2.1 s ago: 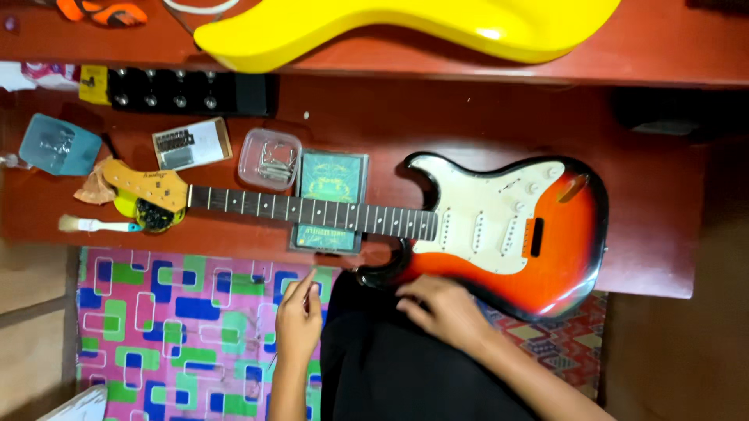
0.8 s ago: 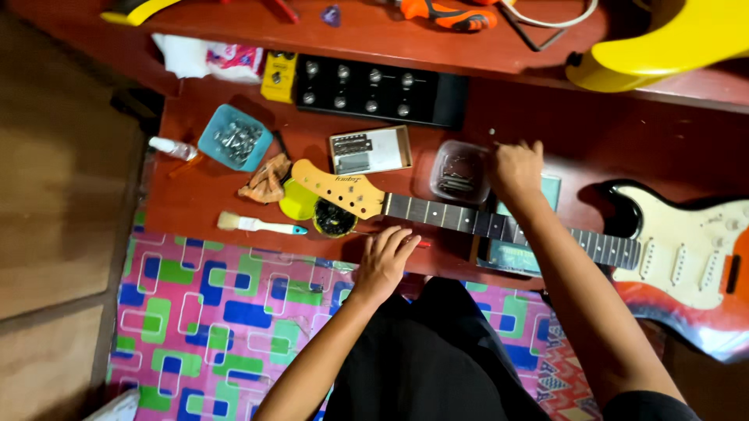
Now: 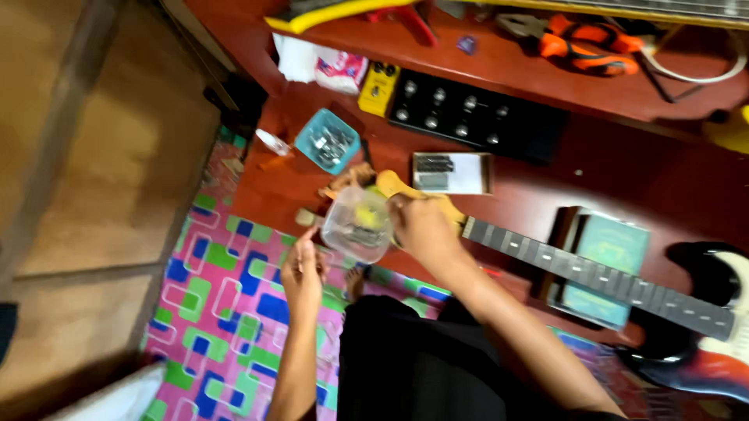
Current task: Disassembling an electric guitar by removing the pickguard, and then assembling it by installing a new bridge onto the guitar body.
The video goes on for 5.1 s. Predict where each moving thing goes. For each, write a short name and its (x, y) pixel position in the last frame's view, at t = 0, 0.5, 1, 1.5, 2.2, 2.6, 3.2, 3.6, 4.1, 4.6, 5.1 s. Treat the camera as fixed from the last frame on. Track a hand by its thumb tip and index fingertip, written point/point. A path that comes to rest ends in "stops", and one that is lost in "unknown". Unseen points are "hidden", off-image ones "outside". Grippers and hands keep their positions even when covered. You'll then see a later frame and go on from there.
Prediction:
sunburst electric guitar: (726, 325) (726, 325) (726, 325) (726, 325) (726, 325) (710, 322) outside outside outside outside outside
clear plastic tub of screws: (358, 225) (280, 189) stops
left hand: (307, 242)/(312, 226) (255, 196)/(257, 185) (349, 273)/(354, 272) (593, 353)/(618, 355) (621, 325)/(645, 299) (595, 294)/(625, 280) (641, 317)/(680, 297) (680, 341)/(713, 320) (653, 331)/(677, 315) (706, 349)/(702, 323) (700, 324)/(689, 302)
right hand: (394, 211)/(392, 209) (296, 191)/(307, 187) (435, 308)/(439, 296) (628, 414)/(631, 399) (615, 364)/(627, 348) (607, 370)/(619, 345) (674, 411)/(695, 383) outside outside outside outside

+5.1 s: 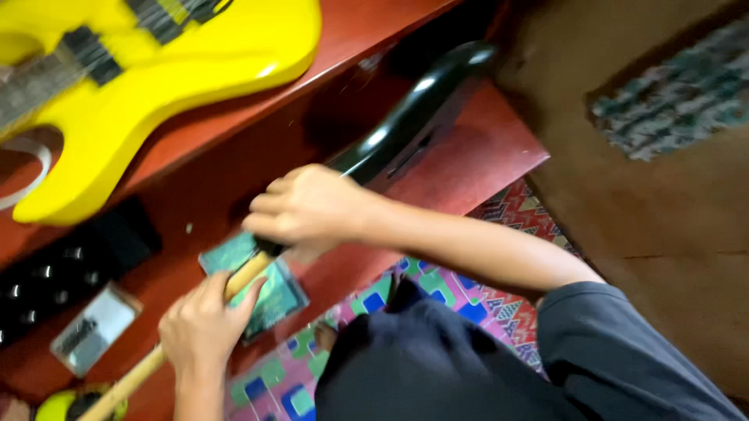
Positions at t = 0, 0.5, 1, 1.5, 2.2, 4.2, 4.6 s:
sunburst electric guitar: (357, 170) (345, 224) (352, 221) (349, 219) (353, 226) stops
chrome guitar bridge: (77, 336) (77, 336) (77, 336) (77, 336) (77, 336) (436, 177) (430, 176)
left hand: (260, 277)/(232, 277) (273, 291)/(254, 270) (272, 282)/(257, 255) (275, 278)/(260, 250) (251, 301)/(235, 271) (434, 313)/(462, 324) (443, 199)/(432, 189)
right hand: (271, 248)/(268, 226) (316, 309)/(307, 299) (334, 312)/(330, 291) (333, 305)/(326, 288) (317, 314)/(315, 293) (439, 169)/(445, 161) (428, 168)/(425, 161)

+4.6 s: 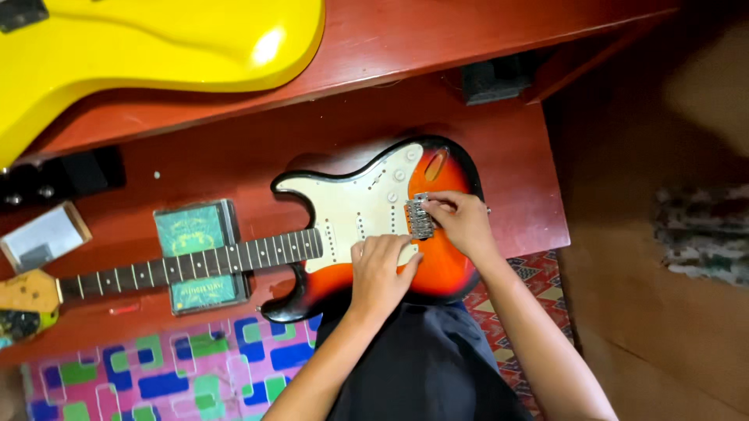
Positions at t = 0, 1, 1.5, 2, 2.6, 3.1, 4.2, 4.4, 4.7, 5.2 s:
left hand: (419, 256)/(410, 242) (418, 238)/(413, 234) (400, 244)/(406, 234) (398, 255)/(409, 242) (392, 261)/(408, 244) (388, 261)/(408, 246) outside outside outside outside
right hand: (424, 206)/(426, 194) (424, 210)/(423, 201) (430, 215)/(429, 201) (429, 217)/(429, 200) (425, 219)/(427, 202) (424, 218)/(430, 198) (5, 392)/(25, 373) (29, 401)/(34, 376) (27, 409)/(38, 389) outside

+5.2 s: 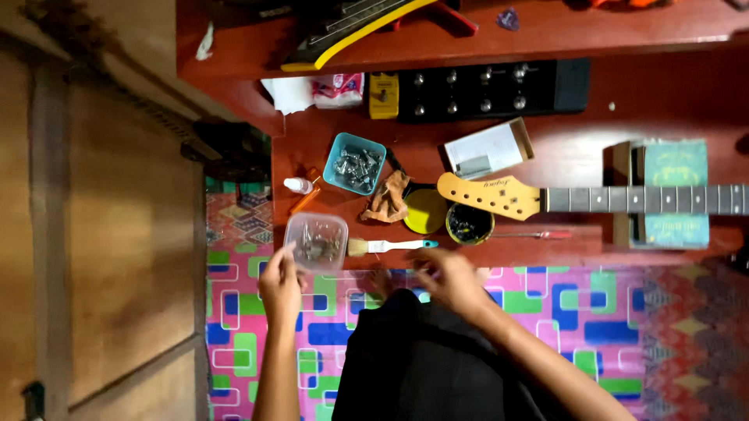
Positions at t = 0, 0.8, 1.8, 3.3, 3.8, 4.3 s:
clear plastic tub of screws: (316, 242) (529, 296) outside outside outside (694, 163)
red-handled screwdriver: (535, 235) (555, 257) outside hidden outside outside
left hand: (287, 255)/(294, 244) (499, 301)/(491, 284) outside outside outside/(720, 152) (688, 182)/(663, 167)
right hand: (411, 277)/(408, 260) (574, 281)/(570, 262) outside outside outside outside

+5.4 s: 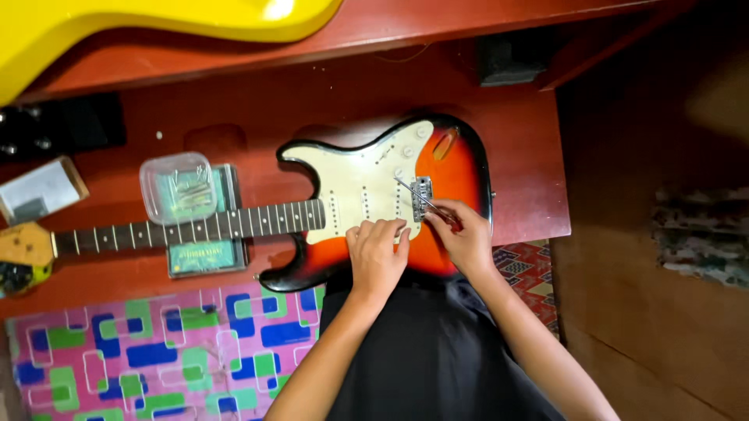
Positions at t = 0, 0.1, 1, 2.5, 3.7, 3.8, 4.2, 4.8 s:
red-handled screwdriver: (431, 205) (429, 211) (444, 219) (476, 235) (456, 191) (467, 193) (468, 236) (457, 226)
right hand: (424, 216)/(428, 203) (421, 220)/(423, 209) (449, 219)/(449, 201) (500, 255)/(488, 247) (442, 237)/(455, 188) (450, 244)/(465, 192) (464, 233)/(461, 230) (457, 225)/(453, 223)

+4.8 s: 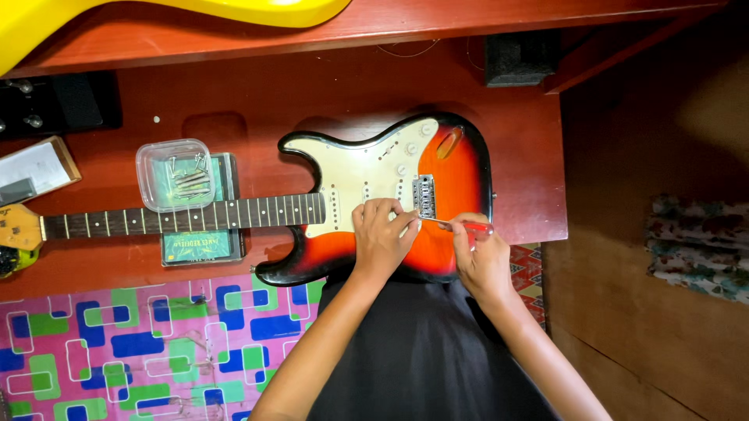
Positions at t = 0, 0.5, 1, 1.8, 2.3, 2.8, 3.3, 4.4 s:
red-handled screwdriver: (458, 225) (458, 224) (451, 218) (449, 211) stops
left hand: (413, 220)/(414, 220) (413, 220)/(414, 220) (414, 221)/(416, 219) (459, 218)/(473, 194) (461, 217)/(469, 203) (463, 219)/(468, 209) (465, 222)/(473, 213) (441, 223)/(447, 206)
right hand: (458, 223)/(455, 222) (456, 224)/(454, 225) (437, 216)/(451, 222) (458, 231)/(456, 225) (455, 224)/(449, 209) (466, 209)/(459, 190) (440, 218)/(436, 208) (443, 230)/(444, 209)

